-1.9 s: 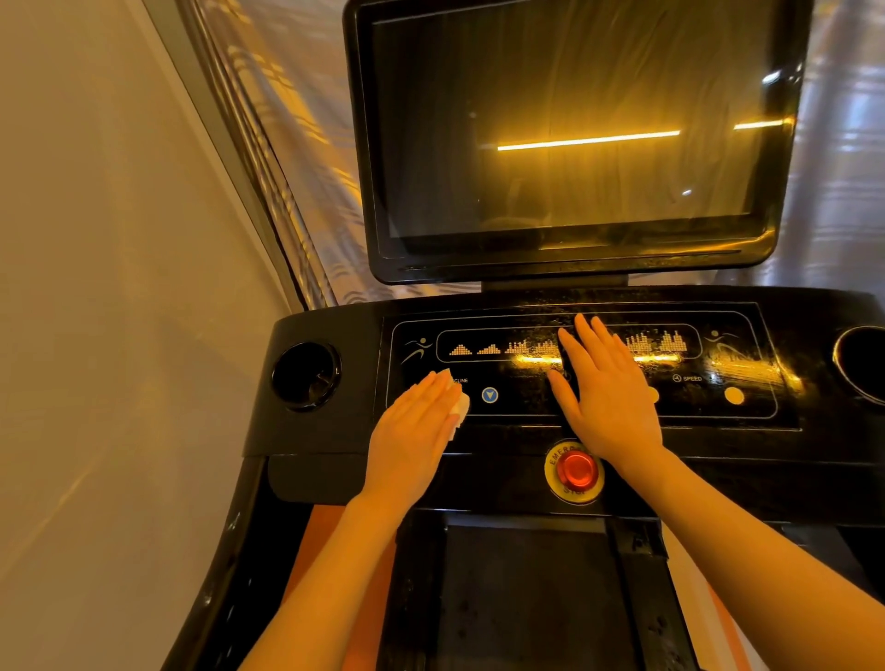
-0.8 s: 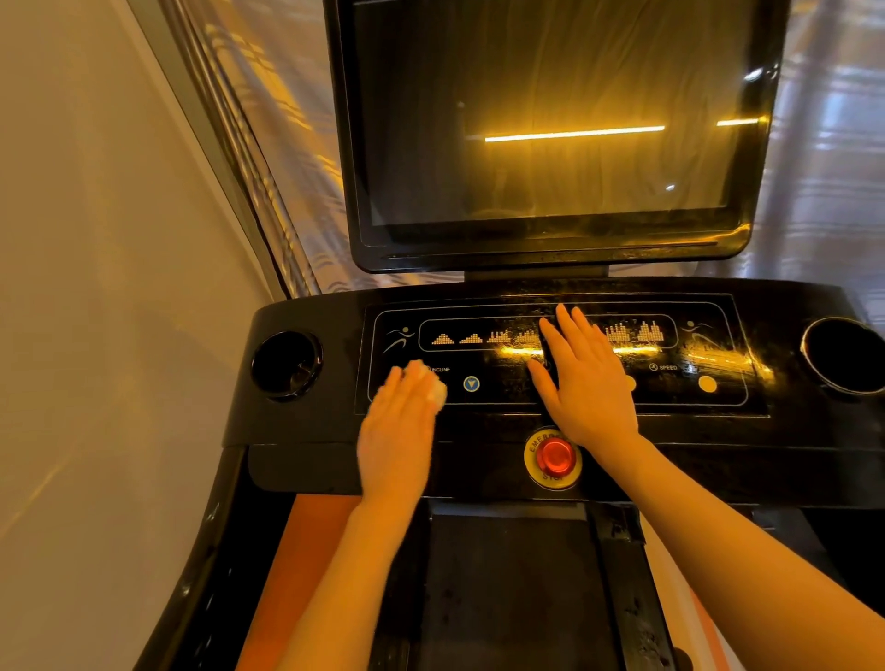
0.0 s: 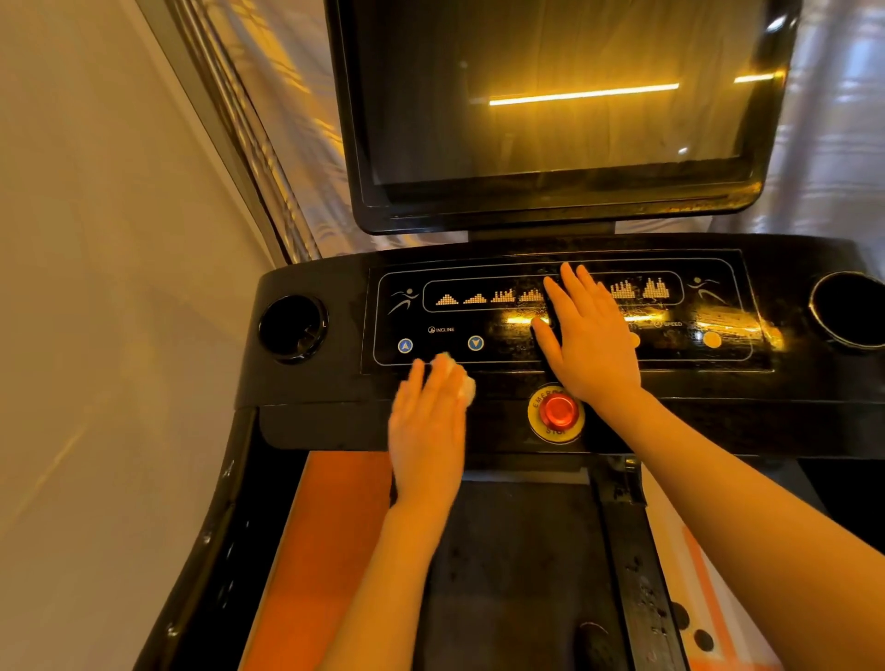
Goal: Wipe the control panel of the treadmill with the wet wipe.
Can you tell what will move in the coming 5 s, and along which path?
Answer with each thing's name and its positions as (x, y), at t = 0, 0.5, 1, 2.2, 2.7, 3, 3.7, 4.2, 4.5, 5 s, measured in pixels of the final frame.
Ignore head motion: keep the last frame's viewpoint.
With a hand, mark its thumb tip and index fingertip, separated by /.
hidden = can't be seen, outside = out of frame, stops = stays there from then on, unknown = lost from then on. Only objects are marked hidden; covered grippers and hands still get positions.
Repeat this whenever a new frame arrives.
crumpled white wet wipe: (465, 386) (475, 407) (470, 417) (361, 420) (316, 417) (275, 413) (368, 389) (380, 368) (362, 279) (371, 281)
left hand: (455, 410)/(454, 367) (463, 432)/(467, 387) (458, 442)/(461, 397) (355, 456)/(349, 411) (304, 429)/(290, 398) (266, 423)/(250, 402) (361, 419)/(356, 372) (359, 396)/(370, 343) (355, 288)/(357, 252) (361, 292)/(365, 254)
right hand: (535, 316)/(550, 276) (532, 351)/(539, 314) (518, 422)/(524, 384) (397, 386)/(402, 347) (396, 387)/(401, 346) (396, 389)/(401, 346) (392, 378)/(403, 343) (408, 332)/(420, 299) stops

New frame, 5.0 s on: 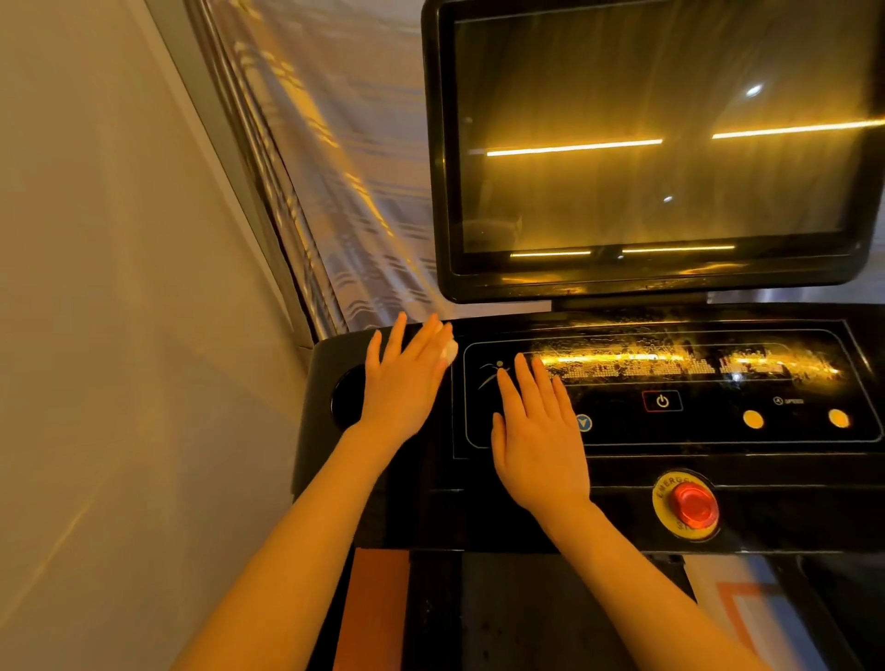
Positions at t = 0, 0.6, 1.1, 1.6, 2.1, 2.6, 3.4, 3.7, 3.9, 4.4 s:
crumpled white wet wipe: (449, 350) (425, 369) (424, 379) (401, 354) (374, 346) (354, 357) (336, 362) (329, 397) (329, 374) (330, 428)
left hand: (439, 362)/(443, 321) (418, 380)/(414, 343) (413, 393)/(419, 367) (398, 359)/(394, 334) (369, 350)/(374, 333) (346, 365)/(363, 346) (326, 367)/(342, 344) (327, 406)/(331, 374) (329, 376)/(329, 347) (329, 427)/(328, 396)
right hand: (499, 412)/(506, 373) (499, 412)/(506, 373) (448, 407)/(456, 369) (445, 402)/(456, 367) (411, 398)/(425, 366) (404, 398)/(421, 360) stops

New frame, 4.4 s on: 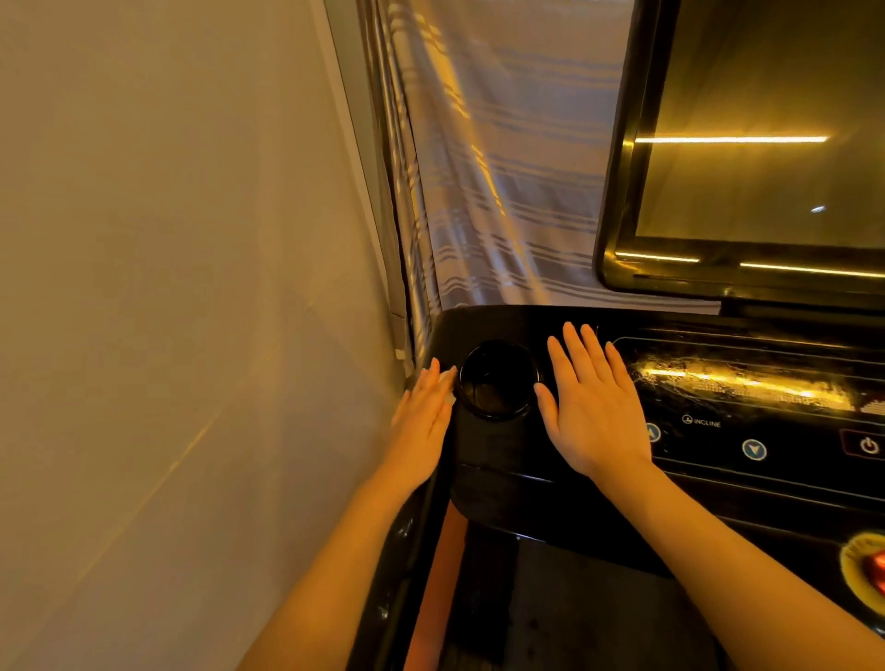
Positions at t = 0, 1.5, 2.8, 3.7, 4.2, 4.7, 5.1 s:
crumpled white wet wipe: (451, 397) (438, 454) (417, 488) (416, 506) (419, 466) (416, 508) (410, 513)
left hand: (450, 396)/(453, 365) (439, 456)/(421, 425) (419, 485)/(388, 464) (427, 525)/(399, 492) (419, 477)/(396, 440) (422, 517)/(392, 481) (430, 525)/(384, 493)
right hand: (538, 379)/(558, 340) (541, 388)/(560, 346) (456, 491)/(427, 450) (459, 491)/(430, 456) (465, 493)/(453, 466) (459, 490)/(441, 463) (433, 489)/(406, 456)

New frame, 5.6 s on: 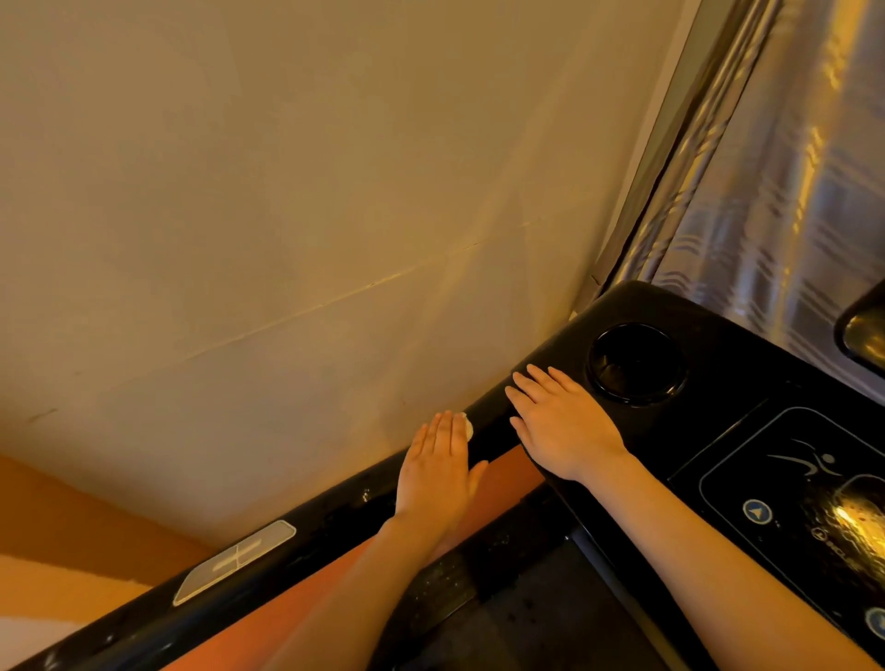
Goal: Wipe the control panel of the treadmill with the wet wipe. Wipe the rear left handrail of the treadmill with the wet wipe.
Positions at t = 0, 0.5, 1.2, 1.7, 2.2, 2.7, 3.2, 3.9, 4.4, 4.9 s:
crumpled white wet wipe: (466, 427) (447, 442) (366, 489) (400, 477) (345, 498) hidden hidden hidden hidden hidden
left hand: (486, 455)/(458, 406) (465, 466)/(436, 424) (389, 513)/(358, 481) (422, 512)/(387, 470) (362, 517)/(337, 503) (331, 538)/(300, 525) (306, 559)/(275, 531) (311, 563)/(268, 529) (289, 583)/(240, 533) (239, 614)/(194, 561)
right hand: (507, 409)/(504, 376) (501, 413)/(494, 383) (448, 466)/(441, 424) (483, 471)/(455, 422) (469, 472)/(454, 425) (381, 472)/(392, 454) (385, 475)/(391, 455) (334, 494)/(348, 483) (309, 516)/(323, 497) (262, 531)/(284, 509)

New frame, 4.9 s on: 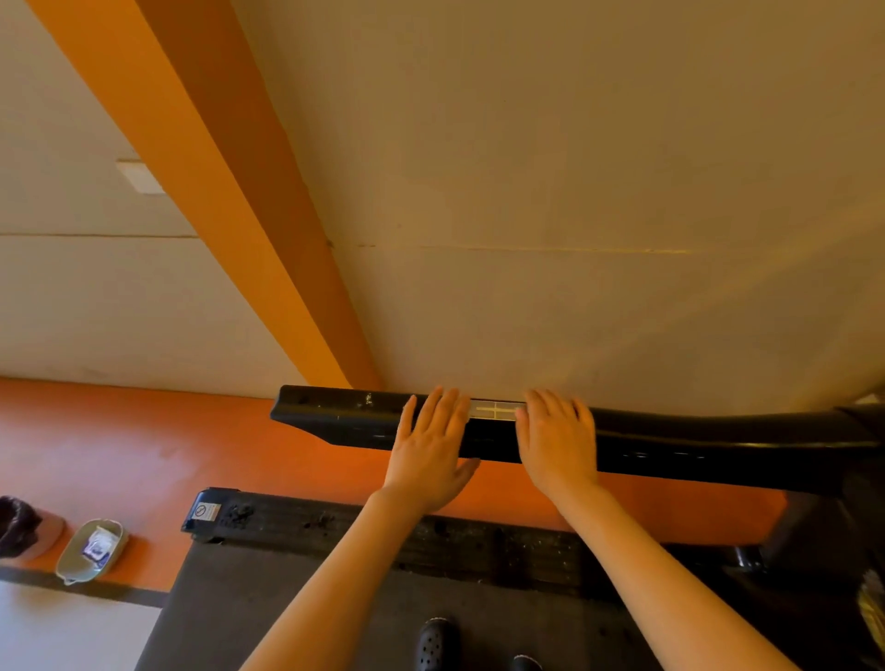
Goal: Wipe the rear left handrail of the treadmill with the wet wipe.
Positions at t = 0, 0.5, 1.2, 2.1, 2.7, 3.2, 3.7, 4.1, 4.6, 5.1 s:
crumpled white wet wipe: hidden (415, 411) (360, 403) (354, 405) (296, 397) (308, 397) (423, 413) (336, 411) (323, 410) (322, 408)
left hand: (476, 450)/(462, 394) (430, 441)/(414, 398) (368, 423)/(356, 394) (360, 426)/(349, 398) (310, 410)/(294, 387) (317, 412)/(309, 395) (429, 437)/(421, 403) (325, 417)/(339, 394) (323, 429)/(323, 402) (328, 431)/(321, 400)
right hand: (522, 403)/(531, 399) (469, 407)/(480, 404) (469, 406)/(479, 400) (467, 407)/(479, 401) (467, 407)/(479, 402) (467, 407)/(479, 402) (468, 407)/(480, 403) (464, 402)/(477, 399) (368, 425)/(384, 404) (363, 424)/(381, 399)

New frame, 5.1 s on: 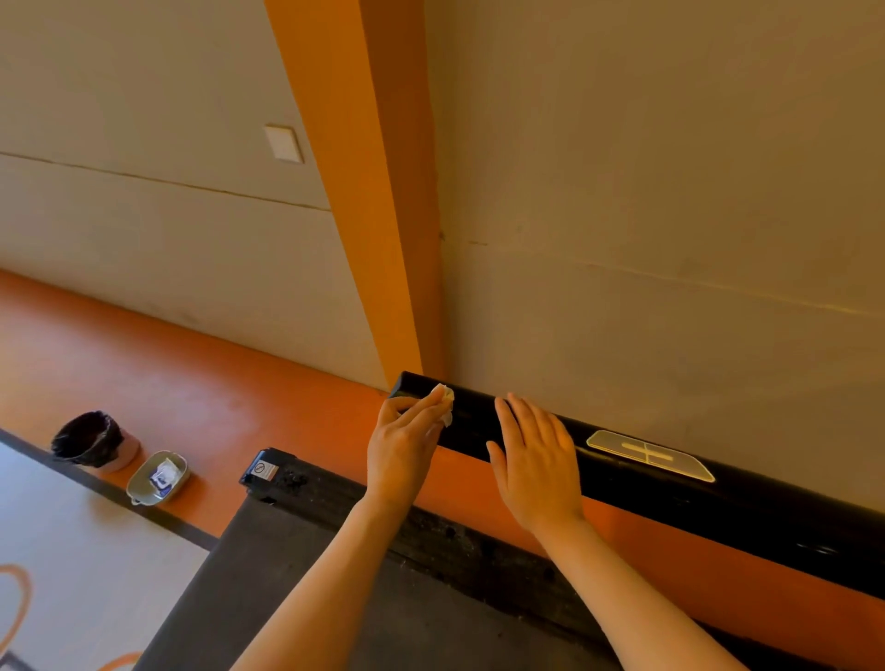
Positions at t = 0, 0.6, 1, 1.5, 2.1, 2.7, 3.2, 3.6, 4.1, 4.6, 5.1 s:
crumpled white wet wipe: (444, 404) (446, 404) (442, 403) (445, 403) (431, 414) (431, 423) (428, 435) (418, 429) (430, 441) (411, 412) (431, 419)
left hand: (445, 430)/(445, 395) (441, 420)/(445, 394) (438, 416)/(437, 394) (440, 410)/(439, 396) (435, 430)/(428, 409) (436, 434)/(429, 416) (430, 441)/(425, 424) (421, 429)/(417, 424) (433, 440)/(427, 435) (411, 415)/(401, 402) (430, 422)/(422, 406)

